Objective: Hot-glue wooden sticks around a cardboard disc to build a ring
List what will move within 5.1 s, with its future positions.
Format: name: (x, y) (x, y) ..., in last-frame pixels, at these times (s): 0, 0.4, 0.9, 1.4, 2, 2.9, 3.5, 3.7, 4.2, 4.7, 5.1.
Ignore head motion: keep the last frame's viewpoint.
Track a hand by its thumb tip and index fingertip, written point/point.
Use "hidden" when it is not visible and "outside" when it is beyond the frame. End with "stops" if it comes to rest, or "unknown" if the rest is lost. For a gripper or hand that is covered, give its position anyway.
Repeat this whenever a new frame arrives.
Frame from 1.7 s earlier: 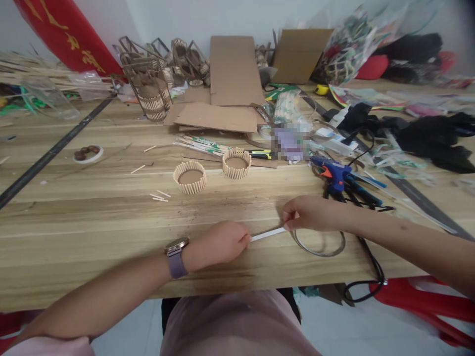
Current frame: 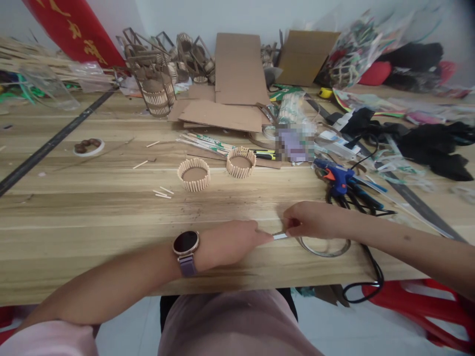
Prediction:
roll of thin double-sided tape: (324, 240) (325, 243) (325, 244) (315, 225) hidden hidden hidden hidden (249, 187) (285, 178) (283, 199)
long brown strip with white tape: (276, 235) (277, 236) (279, 237) (261, 228) (208, 143) hidden hidden hidden (209, 168) (260, 172) (165, 291)
left hand: (249, 240)/(268, 247) (252, 240)/(268, 246) (264, 246)/(276, 241) (221, 239)/(212, 246) (166, 147)/(165, 159) (182, 188)/(190, 188) (203, 190)/(197, 191) (204, 189)/(199, 191) (193, 188)/(192, 186) (256, 175)/(251, 181) (257, 196)/(251, 208)
right hand: (290, 232)/(292, 236) (291, 233)/(293, 238) (293, 234)/(293, 238) (295, 220)/(311, 225) (258, 148)/(255, 150) (216, 202)/(213, 206) (214, 198)/(210, 203) (216, 198)/(212, 204) (231, 180)/(227, 184) (273, 179)/(265, 183) (272, 197)/(264, 203)

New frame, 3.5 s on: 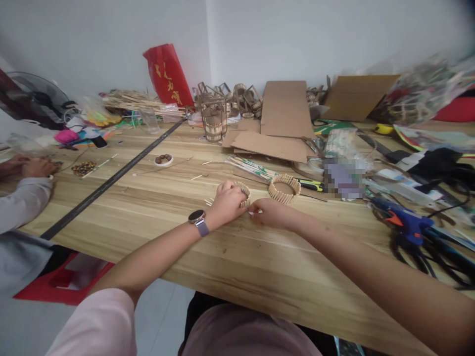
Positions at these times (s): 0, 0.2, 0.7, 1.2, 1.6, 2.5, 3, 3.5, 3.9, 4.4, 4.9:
roll of thin double-sided tape: hidden hidden (294, 213) (340, 210) (336, 230) (309, 242) (311, 244) (312, 245) (314, 247) stops
long brown strip with white tape: hidden hidden (256, 189) (312, 200) (222, 283) (230, 284) (236, 280) (237, 282) (235, 283) stops
blue hot glue gun: (406, 221) (406, 221) (406, 221) (406, 221) (406, 221) (406, 221) (406, 221) (406, 221) (411, 221) (469, 240) (459, 240)
left hand: (246, 208)/(241, 207) (247, 207)/(243, 208) (239, 204)/(237, 202) (309, 202)/(301, 207) (307, 222)/(299, 232) (286, 220)/(283, 229) (286, 222)/(284, 229) (287, 224)/(285, 231) (289, 226)/(287, 234) stops
right hand: (257, 217)/(252, 221) (259, 217)/(253, 222) (277, 203)/(271, 206) (327, 208)/(317, 211) (324, 226)/(314, 231) (322, 260)/(312, 232) outside (452, 254)/(458, 265) (402, 233)/(418, 232) outside (425, 264)/(437, 271)

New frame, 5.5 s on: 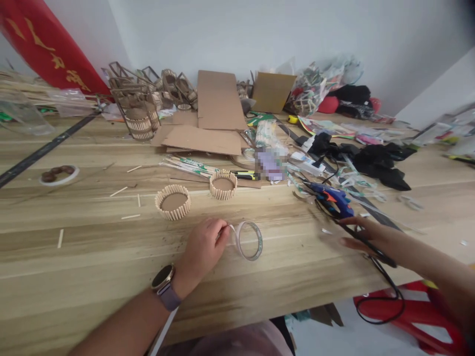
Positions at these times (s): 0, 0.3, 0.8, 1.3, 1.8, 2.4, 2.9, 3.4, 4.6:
roll of thin double-sided tape: (249, 240) (251, 240) (237, 239) (235, 244) (237, 247) (250, 234) (249, 223) (251, 226) (277, 220)
long brown strip with white tape: (166, 326) (181, 316) (189, 293) (189, 293) (190, 293) (198, 277) (197, 278) (198, 285) (195, 278)
large black scissors: (362, 240) (303, 237) (261, 230) (258, 236) (260, 230) (261, 215) (269, 274) (260, 262) (272, 223)
right hand: (341, 236)/(337, 226) (290, 245)/(285, 226) (254, 248)/(249, 228) (249, 251)/(249, 236) (246, 235)/(252, 228) (253, 219)/(252, 212) (272, 269)/(258, 286) (251, 248)/(243, 268) (262, 226)/(264, 217)

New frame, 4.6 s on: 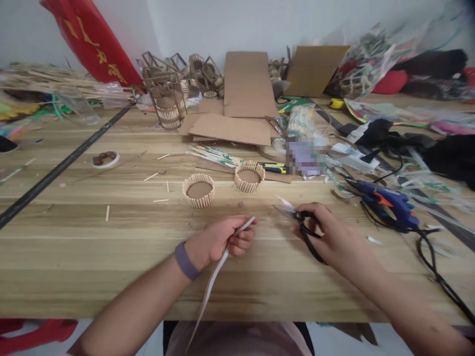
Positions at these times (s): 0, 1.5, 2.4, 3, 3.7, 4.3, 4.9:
long brown strip with white tape: (219, 267) (214, 184) (211, 180) (211, 181) (217, 182) stops
large black scissors: (304, 223) (268, 232) (266, 232) (267, 234) stops
left hand: (254, 222)/(251, 226) (237, 197)/(235, 206) (238, 198)/(236, 208) (238, 196)/(237, 207) (240, 201)/(239, 211) (242, 203)/(241, 212) (237, 198)/(236, 209)
right hand: (292, 225)/(294, 216) (256, 239)/(252, 225) (260, 240)/(253, 238) (257, 242)/(257, 242) (259, 246)/(257, 239) (258, 245)/(259, 242) (256, 246)/(259, 244)

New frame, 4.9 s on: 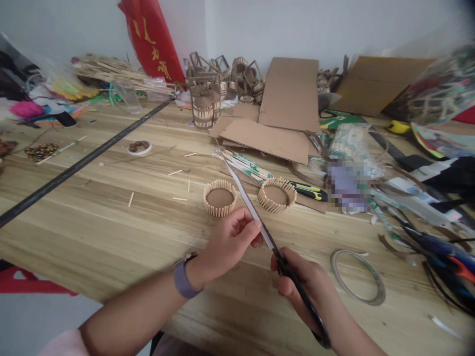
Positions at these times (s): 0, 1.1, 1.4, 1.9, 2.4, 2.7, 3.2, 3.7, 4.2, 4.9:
long brown strip with white tape: (245, 198) (249, 198) (252, 203) (254, 210) (256, 214) (252, 205) (246, 202) (249, 206) (253, 209) (257, 210)
left hand: (263, 221)/(259, 232) (269, 234)/(265, 243) (271, 234)/(266, 243) (274, 235)/(271, 245) (276, 240)/(273, 245) (274, 236)/(271, 246) (264, 226)/(262, 240) (268, 226)/(263, 240) (271, 233)/(266, 247) (268, 231)/(266, 245)

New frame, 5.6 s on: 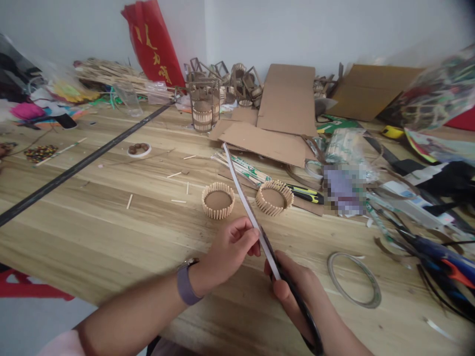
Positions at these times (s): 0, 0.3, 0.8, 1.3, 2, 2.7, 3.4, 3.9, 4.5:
long brown strip with white tape: (251, 214) (251, 213) (253, 215) (255, 217) (253, 219) (256, 222) (259, 227) (261, 233) (262, 242)
left hand: (260, 230)/(258, 244) (260, 230)/(258, 244) (264, 236)/(262, 248) (263, 234)/(261, 247) (260, 229)/(257, 241) (264, 235)/(262, 245) (269, 247)/(266, 253) (267, 235)/(262, 249) (261, 229)/(255, 250)

